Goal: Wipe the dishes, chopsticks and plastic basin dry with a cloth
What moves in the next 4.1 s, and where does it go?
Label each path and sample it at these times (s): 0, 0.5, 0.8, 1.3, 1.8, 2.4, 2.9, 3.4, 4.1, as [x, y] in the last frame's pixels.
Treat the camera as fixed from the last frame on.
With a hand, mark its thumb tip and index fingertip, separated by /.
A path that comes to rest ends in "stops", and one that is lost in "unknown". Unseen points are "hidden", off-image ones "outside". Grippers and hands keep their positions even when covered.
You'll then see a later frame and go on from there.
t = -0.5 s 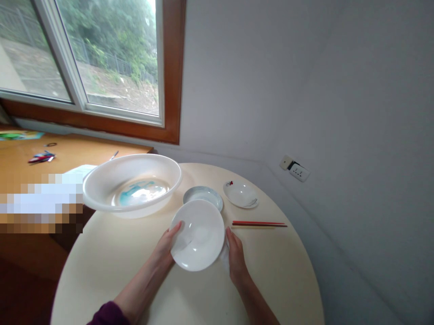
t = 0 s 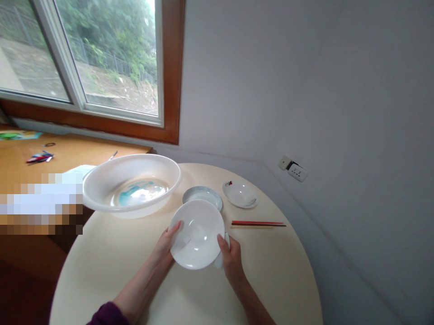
plain white dish: [197, 235] [196, 233] [196, 233] [195, 231] [198, 226] [216, 209] [212, 196] [208, 197] [207, 198]
white wiping cloth: [220, 258] [217, 261] [216, 262] [215, 262] [217, 261] [218, 250] [213, 230] stops
left hand: [184, 223]/[186, 221] [182, 223]/[184, 220] [182, 225]/[184, 221] [176, 220]/[180, 214] [170, 218]/[176, 214] [177, 220]/[180, 220] stops
right hand: [219, 234]/[221, 249] [217, 234]/[220, 251] [216, 234]/[219, 251] [215, 235]/[217, 252] [217, 234]/[211, 245] [223, 225]/[218, 234] [218, 211]/[216, 217] [216, 209]/[214, 216] [215, 209]/[214, 217]

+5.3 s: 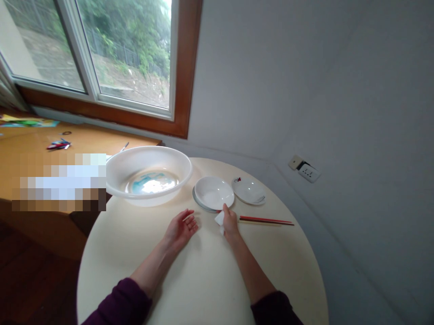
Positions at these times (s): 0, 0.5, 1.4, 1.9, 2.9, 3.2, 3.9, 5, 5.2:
white wiping cloth: [220, 221] [219, 221] [219, 221] [220, 221] [220, 221] [221, 221] [225, 223] [246, 195] [246, 200]
right hand: [223, 202]/[217, 211] [223, 202]/[216, 211] [225, 202]/[219, 213] [225, 202]/[220, 212] [226, 201]/[220, 211] [226, 201]/[220, 211] [229, 204]/[227, 215] [244, 192]/[245, 191] [240, 200]/[241, 197]

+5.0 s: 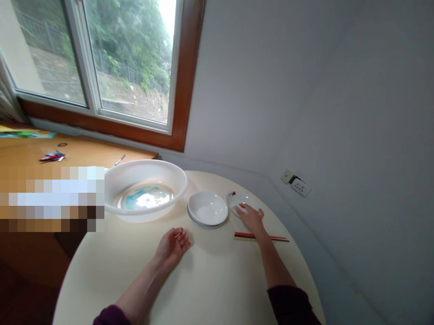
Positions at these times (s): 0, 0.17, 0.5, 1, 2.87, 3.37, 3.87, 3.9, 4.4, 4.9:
white dish with red flower pattern: [243, 202] [243, 202] [244, 204] [251, 203] hidden hidden [196, 266] stops
white wiping cloth: [241, 209] [241, 215] [240, 217] hidden [192, 261] [188, 254] [204, 253] [203, 255] [184, 275] [195, 257]
right hand: [239, 206]/[240, 205] [235, 215]/[236, 212] [237, 218]/[235, 214] [248, 215]/[245, 213] [208, 268]/[206, 274] [196, 259]/[186, 262] [212, 264]/[211, 265] [212, 268]/[211, 268] [187, 274]/[183, 275] [201, 251]/[196, 248]

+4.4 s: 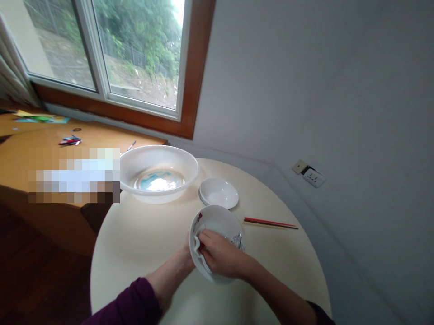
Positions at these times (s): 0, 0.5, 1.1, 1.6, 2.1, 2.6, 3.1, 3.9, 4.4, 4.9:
white dish with red flower pattern: [217, 243] [216, 241] [215, 239] [216, 241] [217, 243] [227, 237] [222, 239] [227, 235] [226, 236] [224, 235]
white wiping cloth: [199, 250] [208, 237] [203, 264] [208, 262] [223, 264] [227, 263] [220, 270] [235, 271] [231, 270] [230, 267]
right hand: [202, 250]/[198, 251] [213, 231]/[208, 228] [208, 267]/[200, 261] [212, 277]/[200, 255] [232, 266]/[219, 257] [230, 268]/[220, 255] [227, 276]/[213, 261] [229, 269]/[221, 261] [227, 270]/[218, 258] [231, 268]/[220, 258]

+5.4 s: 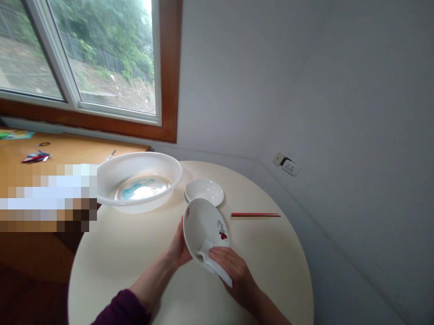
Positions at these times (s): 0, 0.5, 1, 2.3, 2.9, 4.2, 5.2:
white dish with red flower pattern: [207, 236] [205, 240] [209, 244] [215, 235] [211, 229] [209, 233] [207, 230]
white wiping cloth: [214, 262] [213, 261] [218, 262] hidden [254, 243] [195, 211] [182, 232]
left hand: [189, 217]/[209, 220] [194, 220]/[212, 225] [199, 230]/[215, 261] unknown
right hand: [219, 266]/[207, 257] [217, 266]/[208, 259] [217, 274]/[212, 261] [237, 249]/[220, 239] [248, 244]/[244, 246] [192, 214]/[198, 200] [172, 259]/[176, 228]

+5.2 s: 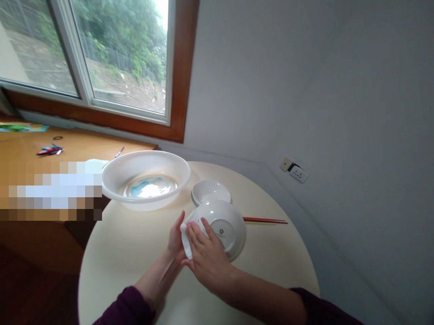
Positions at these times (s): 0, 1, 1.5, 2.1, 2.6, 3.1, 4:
white wiping cloth: [190, 233] [205, 259] [231, 236] [211, 217] [196, 244] [221, 243] [219, 238]
left hand: [188, 213]/[204, 220] [189, 215]/[204, 215] [190, 215]/[200, 215] [194, 218]/[207, 212] [193, 219]/[202, 219] [194, 218]/[206, 216] [193, 217]/[205, 215]
right hand: [180, 259]/[185, 229] [214, 273]/[205, 257] [226, 258]/[227, 230] [202, 231]/[209, 206] [198, 257]/[189, 241] [237, 261]/[222, 243] [230, 254]/[220, 236]

